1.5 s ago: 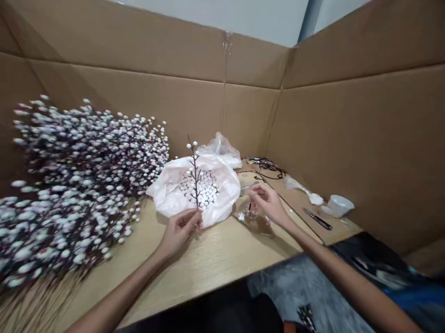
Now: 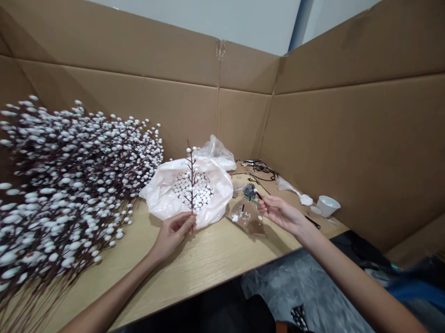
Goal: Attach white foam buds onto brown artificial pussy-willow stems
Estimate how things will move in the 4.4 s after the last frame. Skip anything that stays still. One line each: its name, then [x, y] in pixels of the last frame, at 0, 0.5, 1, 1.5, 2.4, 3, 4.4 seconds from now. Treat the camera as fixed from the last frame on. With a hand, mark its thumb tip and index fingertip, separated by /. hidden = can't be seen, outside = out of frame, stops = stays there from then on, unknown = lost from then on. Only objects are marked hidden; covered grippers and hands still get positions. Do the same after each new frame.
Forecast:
brown pussy-willow stem: [192, 181] [182, 177] [181, 177] [181, 176] [180, 176] [185, 176] [194, 178]
small black glue applicator stick: [259, 195] [199, 181] [192, 191] [193, 193] [191, 193] [204, 177] [206, 175]
left hand: [198, 218]/[197, 217] [191, 215]/[192, 215] [191, 215]/[191, 214] [191, 214]/[192, 216] [190, 214]/[191, 215] [192, 217]/[194, 218] [196, 220]/[198, 228]
right hand: [261, 201]/[260, 198] [202, 183]/[204, 183] [195, 191]/[195, 192] [195, 194]/[195, 197] [194, 194]/[194, 195] [206, 180]/[208, 177] [210, 181]/[209, 178]

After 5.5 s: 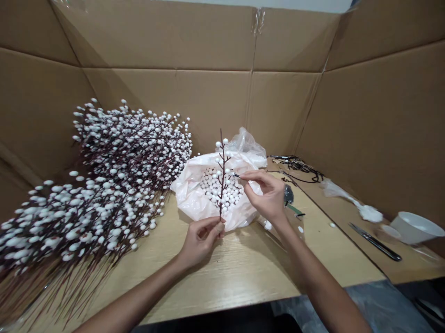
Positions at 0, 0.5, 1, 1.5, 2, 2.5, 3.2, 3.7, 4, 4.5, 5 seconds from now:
brown pussy-willow stem: [223, 176] [223, 175] [224, 175] [227, 176] [228, 176] [228, 176] [227, 179] [233, 177] stops
small black glue applicator stick: [236, 175] [238, 174] [241, 173] [240, 175] [240, 174] [240, 174] [261, 162] [254, 160] stops
right hand: [244, 183]/[240, 180] [246, 184]/[241, 180] [246, 180]/[244, 176] [245, 178]/[244, 175] [245, 178]/[242, 176] [246, 178]/[243, 174] [266, 163]/[266, 163] [259, 166]/[259, 163] [259, 168]/[259, 164] [264, 167]/[261, 163] [263, 167]/[260, 163]

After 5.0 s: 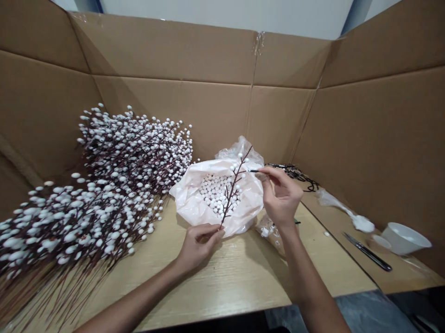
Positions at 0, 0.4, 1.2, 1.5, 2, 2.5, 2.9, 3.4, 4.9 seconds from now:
small black glue applicator stick: [253, 170] [254, 171] [264, 168] [270, 140] [272, 138] [271, 141] [267, 141] [273, 138] [309, 244]
right hand: [261, 176]/[257, 173] [263, 176]/[258, 173] [271, 173]/[269, 170] [279, 143]/[277, 140] [277, 134]/[274, 138] [275, 138]/[271, 141] [271, 138]/[269, 142] [276, 135]/[276, 138] [311, 241]/[309, 242]

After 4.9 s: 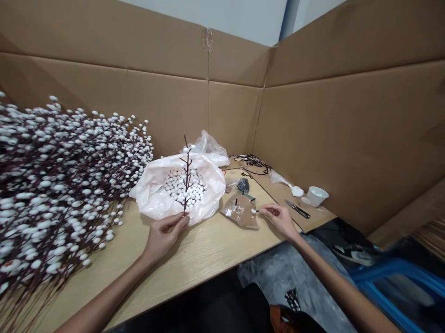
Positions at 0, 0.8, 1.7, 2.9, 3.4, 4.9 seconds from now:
brown pussy-willow stem: [187, 174] [185, 174] [169, 144] [207, 54] [165, 48] [115, 66]
small black glue applicator stick: [258, 212] hidden [240, 219] hidden hidden hidden
white foam bud: hidden hidden hidden hidden [172, 136] [163, 132]
left hand: [190, 219]/[189, 217] [189, 218]/[191, 219] [178, 212]/[172, 211] [194, 183]/[196, 179] [169, 141]/[168, 125] [164, 135]/[163, 127]
right hand: [260, 210]/[260, 212] [245, 205]/[240, 203] [173, 176]/[178, 185] [207, 113]/[208, 122] [196, 118]/[197, 127] [179, 136]/[180, 145]

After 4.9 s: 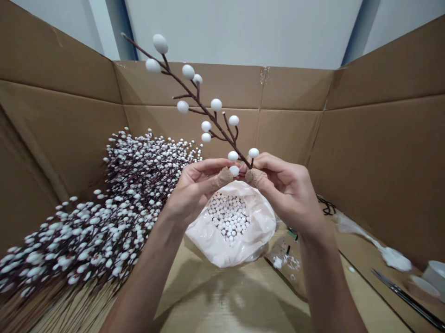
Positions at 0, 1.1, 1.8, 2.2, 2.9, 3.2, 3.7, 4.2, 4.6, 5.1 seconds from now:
brown pussy-willow stem: [207, 113] [204, 104] [211, 99] [212, 100] [206, 107] [218, 103] [268, 103] [270, 126] [277, 131] [279, 136]
white foam bud: [234, 171] [236, 169] [237, 170] [240, 171] [237, 169] [235, 164] [250, 150] [269, 169] [282, 178] [284, 182]
left hand: [237, 175]/[234, 164] [239, 172]/[238, 163] [241, 174]/[238, 165] [242, 175]/[240, 164] [238, 174]/[237, 163] [238, 169]/[236, 156] [259, 199]/[259, 196] [265, 203]/[267, 207] [277, 212]/[275, 225] [264, 220]/[264, 219]
right hand: [249, 175]/[249, 185] [248, 175]/[241, 180] [248, 174]/[239, 174] [250, 172]/[242, 175] [247, 174]/[239, 176] [244, 170]/[239, 174] [250, 164]/[250, 166] [275, 150]/[265, 144] [273, 152]/[271, 155] [269, 154]/[265, 154]

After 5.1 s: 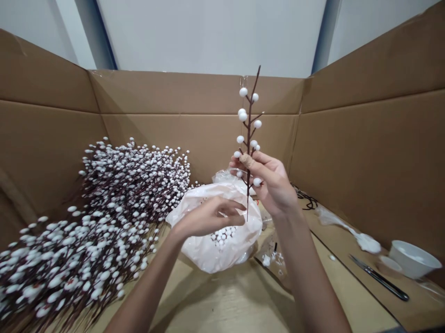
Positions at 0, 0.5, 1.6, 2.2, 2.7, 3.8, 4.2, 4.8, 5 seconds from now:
brown pussy-willow stem: [249, 141] [251, 136] [230, 153] [218, 159] [216, 160] [214, 159] [215, 157] stops
white foam bud: [257, 182] [266, 178] hidden [237, 177] [238, 178] [240, 176] stops
white foam bud: hidden hidden [211, 181] [205, 168] [207, 169] [210, 170] [211, 169] stops
left hand: [246, 220]/[248, 219] [219, 220]/[225, 222] [208, 184]/[207, 169] [201, 174]/[194, 158] [202, 173]/[197, 159] [208, 174]/[194, 165] [209, 174]/[191, 168] [214, 174]/[195, 171] [218, 177]/[196, 171]
right hand: [241, 158]/[239, 158] [248, 154]/[243, 158] [228, 169]/[226, 165] [215, 175]/[219, 172] [215, 177]/[215, 176] [219, 175]/[215, 179] [219, 172]/[218, 180] [222, 173]/[217, 176] [224, 173]/[220, 180]

